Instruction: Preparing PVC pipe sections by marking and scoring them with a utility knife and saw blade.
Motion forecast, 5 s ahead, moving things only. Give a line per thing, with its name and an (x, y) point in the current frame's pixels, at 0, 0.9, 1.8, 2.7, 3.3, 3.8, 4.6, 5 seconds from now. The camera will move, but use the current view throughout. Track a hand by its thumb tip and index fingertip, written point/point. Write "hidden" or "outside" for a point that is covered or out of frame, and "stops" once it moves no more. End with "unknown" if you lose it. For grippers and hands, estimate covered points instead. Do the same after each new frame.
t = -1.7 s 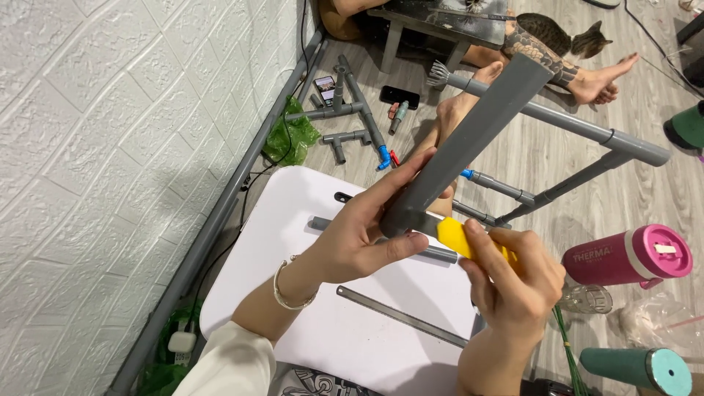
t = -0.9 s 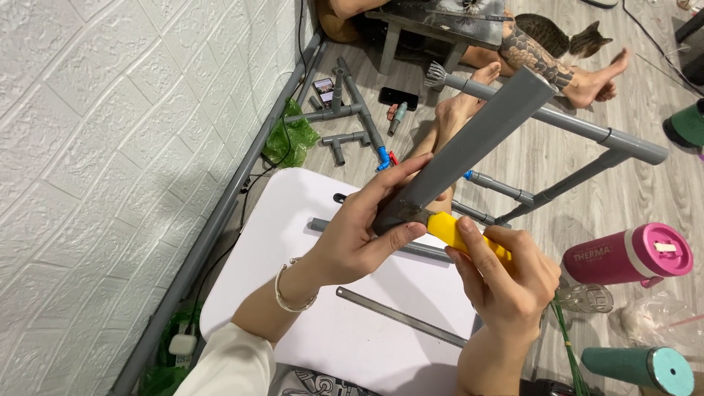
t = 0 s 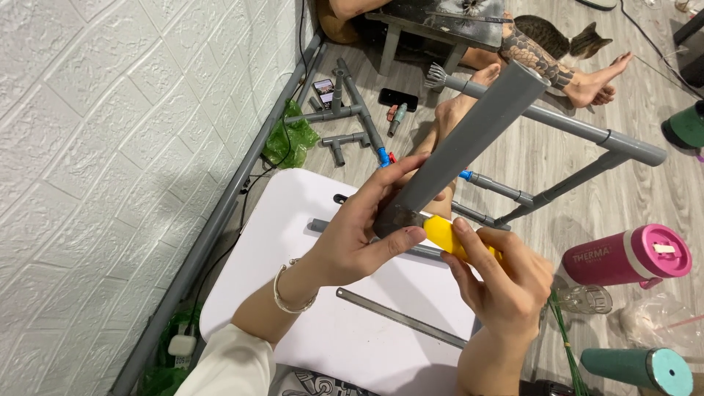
gray PVC pipe section: (458, 153) (450, 181) (448, 145) (429, 153) (428, 157) (420, 156) (420, 158) (412, 162)
yellow utility knife: (451, 236) (463, 236) (485, 234) (476, 248) (483, 249) (466, 252) (463, 250) (457, 248)
left hand: (423, 237)/(424, 160) (430, 242)/(426, 181) (400, 205)/(421, 161) (418, 230)/(425, 158) (419, 233)/(429, 168) (417, 234)/(426, 173) stops
right hand: (445, 244)/(462, 222) (452, 239)/(476, 223) (492, 250)/(487, 216) (469, 249)/(480, 232) (481, 245)/(491, 220) (465, 254)/(475, 222) (463, 251)/(469, 221) (463, 246)/(469, 220)

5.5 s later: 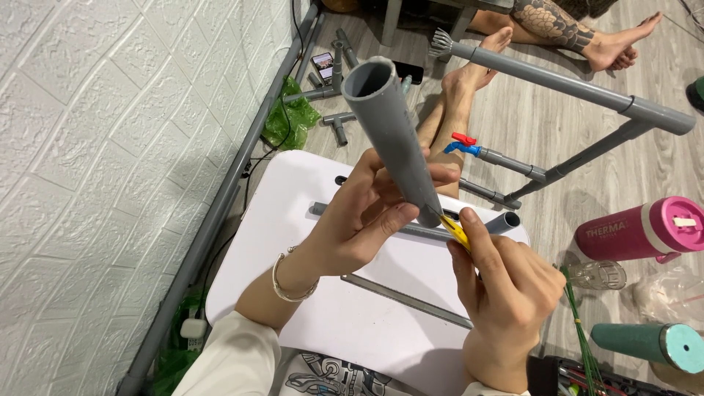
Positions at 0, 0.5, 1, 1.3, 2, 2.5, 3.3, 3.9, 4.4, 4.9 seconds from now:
gray PVC pipe section: (398, 145) (400, 142) (408, 141) (412, 141) (408, 141) (411, 141) (415, 143) (412, 142) (399, 142) (400, 142)
left hand: (414, 218)/(416, 153) (422, 222)/(413, 158) (425, 224)/(419, 154) (426, 230)/(419, 154) (426, 223)/(418, 158) (427, 225)/(420, 155) (430, 224)/(427, 157) (425, 216)/(426, 163) stops

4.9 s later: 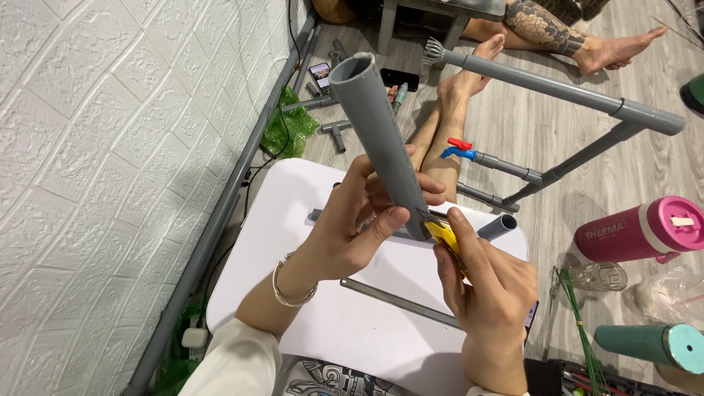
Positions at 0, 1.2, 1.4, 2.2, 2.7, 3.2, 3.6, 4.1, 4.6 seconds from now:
gray PVC pipe section: (386, 148) (391, 153) (391, 153) (397, 158) (393, 156) (391, 155) (386, 153) stops
left hand: (411, 218)/(408, 154) (416, 226)/(405, 169) (416, 228)/(404, 170) (419, 233)/(409, 173) (418, 230)/(405, 171) (416, 228)/(404, 172) (415, 223)/(405, 167) stops

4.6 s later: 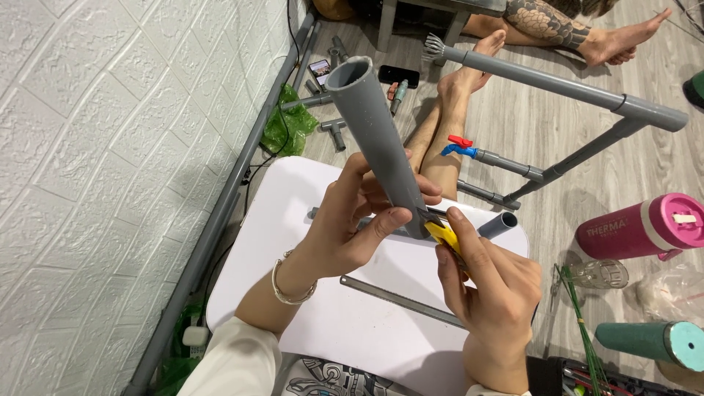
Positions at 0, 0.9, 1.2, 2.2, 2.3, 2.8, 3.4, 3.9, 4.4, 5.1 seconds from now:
gray PVC pipe section: (383, 151) (377, 207) (381, 214) (429, 222) (428, 211) (422, 203) (423, 197) stops
yellow utility knife: (444, 236) (496, 230) (495, 233) (525, 243) (525, 247) (479, 253) (448, 240) stops
left hand: (413, 221)/(404, 161) (421, 237)/(401, 197) (426, 245)/(407, 206) (409, 236)/(452, 185) (408, 228)/(448, 173) (403, 231)/(432, 167) (409, 246)/(429, 167) (415, 240)/(428, 170) (416, 244)/(428, 171) (423, 244)/(428, 169)
right hand: (446, 239)/(458, 209) (444, 242)/(491, 205) (448, 237)/(479, 200) (491, 247)/(521, 207) (501, 259)/(535, 223) (450, 264)/(470, 227) (439, 248)/(452, 208) stops

